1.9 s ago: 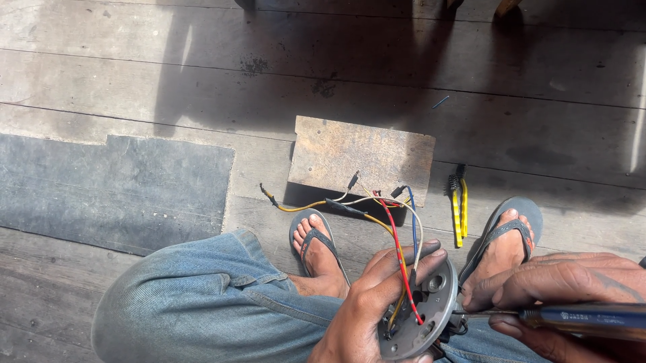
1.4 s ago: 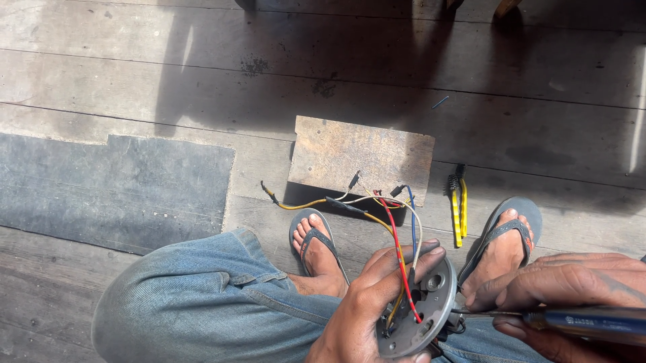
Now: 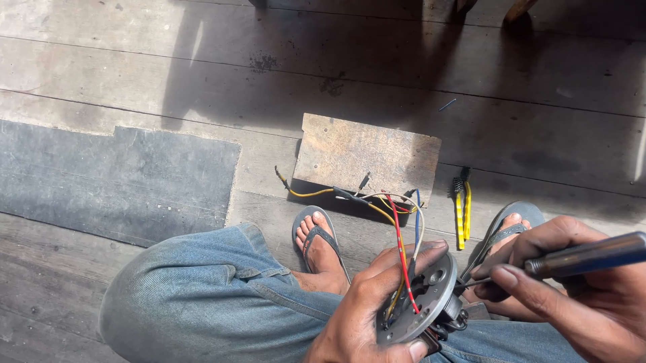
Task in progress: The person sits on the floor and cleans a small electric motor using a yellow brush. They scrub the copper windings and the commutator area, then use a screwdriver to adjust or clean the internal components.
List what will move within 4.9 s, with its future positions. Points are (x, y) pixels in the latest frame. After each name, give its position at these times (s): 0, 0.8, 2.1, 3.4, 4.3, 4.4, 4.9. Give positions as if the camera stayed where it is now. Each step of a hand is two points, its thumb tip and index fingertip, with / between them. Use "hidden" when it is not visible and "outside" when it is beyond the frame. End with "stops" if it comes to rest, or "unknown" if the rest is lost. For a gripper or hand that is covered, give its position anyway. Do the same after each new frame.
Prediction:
small round electric motor with colored wires: (424, 302) (426, 307) (430, 310) (427, 308) (410, 312) (408, 307) (414, 299)
blue-handled screwdriver: (550, 265) (554, 281) (624, 257) (546, 284) (517, 243) (527, 255) (567, 282)
left hand: (420, 347)/(444, 246) (422, 351)/(447, 253) (404, 320)/(447, 264) (427, 354)/(436, 279) outside/(418, 284) (411, 360)/(418, 280) (417, 351)/(419, 273)
right hand: (498, 280)/(500, 276) (498, 292)/(513, 299) (627, 245)/(627, 224) (529, 293)/(507, 296) (511, 249)/(489, 260) (519, 266)/(490, 272) (561, 291)/(521, 290)

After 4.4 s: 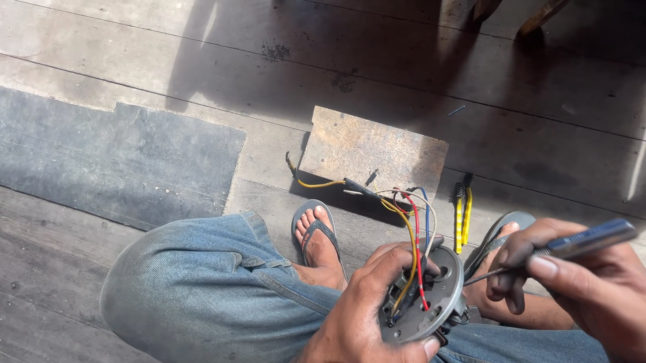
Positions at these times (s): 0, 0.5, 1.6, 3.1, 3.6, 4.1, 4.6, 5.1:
small round electric motor with colored wires: (426, 297) (429, 290) (475, 285) (564, 141) (546, 165) (610, 194) (632, 200) (631, 205)
blue-handled screwdriver: (545, 253) (585, 280) hidden outside outside outside outside outside
left hand: (428, 348)/(435, 272) (432, 341)/(435, 265) (443, 271)/(490, 222) (571, 175)/(573, 104) (514, 166)/(547, 114) (592, 219)/(615, 154) (627, 253)/(641, 170) (631, 258)/outside
right hand: (537, 263)/(505, 269) (580, 288)/(537, 286) unknown

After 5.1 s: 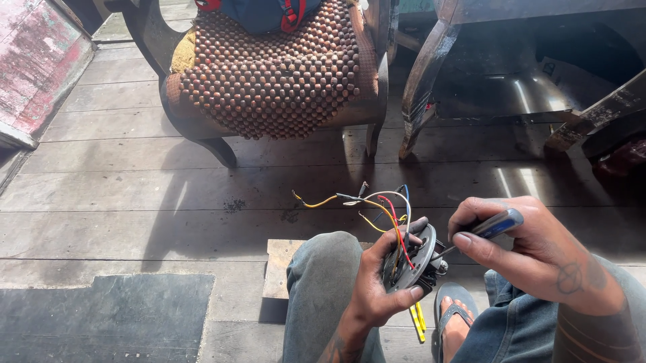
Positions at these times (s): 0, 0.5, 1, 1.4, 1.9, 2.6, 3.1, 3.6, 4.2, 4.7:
small round electric motor with colored wires: (415, 262) (416, 263) (416, 268) (416, 273) (417, 270) (416, 263) (389, 270) (330, 284) (321, 322) outside
blue-handled screwdriver: (475, 235) (472, 233) (489, 242) (491, 242) (477, 228) (473, 216) (426, 214) (341, 197) (357, 280) (303, 306)
left hand: (420, 292)/(421, 243) (424, 292)/(422, 244) (420, 302)/(420, 252) (417, 307)/(423, 256) (417, 306)/(422, 255) (411, 294)/(419, 241) (381, 291)/(373, 238) (322, 277)/(328, 250) (325, 339)/(324, 294) outside/(300, 332)
right hand: (459, 237)/(454, 249) (453, 237)/(458, 249) (469, 247)/(468, 260) (471, 247)/(470, 259) (454, 228)/(457, 244) (448, 218)/(458, 237) (410, 218)/(422, 233) (352, 221)/(359, 213) (358, 286)/(362, 287) (306, 317)/(303, 300)

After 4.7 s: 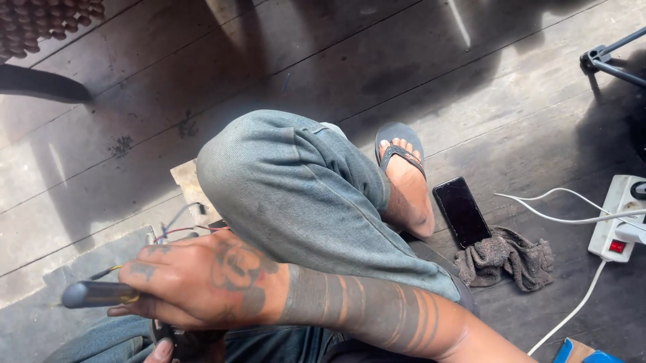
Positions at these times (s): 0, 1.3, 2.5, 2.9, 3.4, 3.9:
small round electric motor with colored wires: (177, 331) (132, 314) (196, 283) (174, 291) (175, 290) (195, 286)
blue-handled screwdriver: (121, 294) outside (214, 215) (239, 265) (208, 272) (249, 256)
left hand: (208, 321)/(208, 273) outside/(112, 227) (212, 331)/(194, 219) (190, 339)/(172, 223) (191, 342)/(165, 222) (203, 340)/(196, 224)
right hand: (120, 312)/(129, 280) outside (199, 245)/(208, 251) (205, 276)/(212, 272) (170, 284)/(183, 281) (211, 262)/(218, 270)

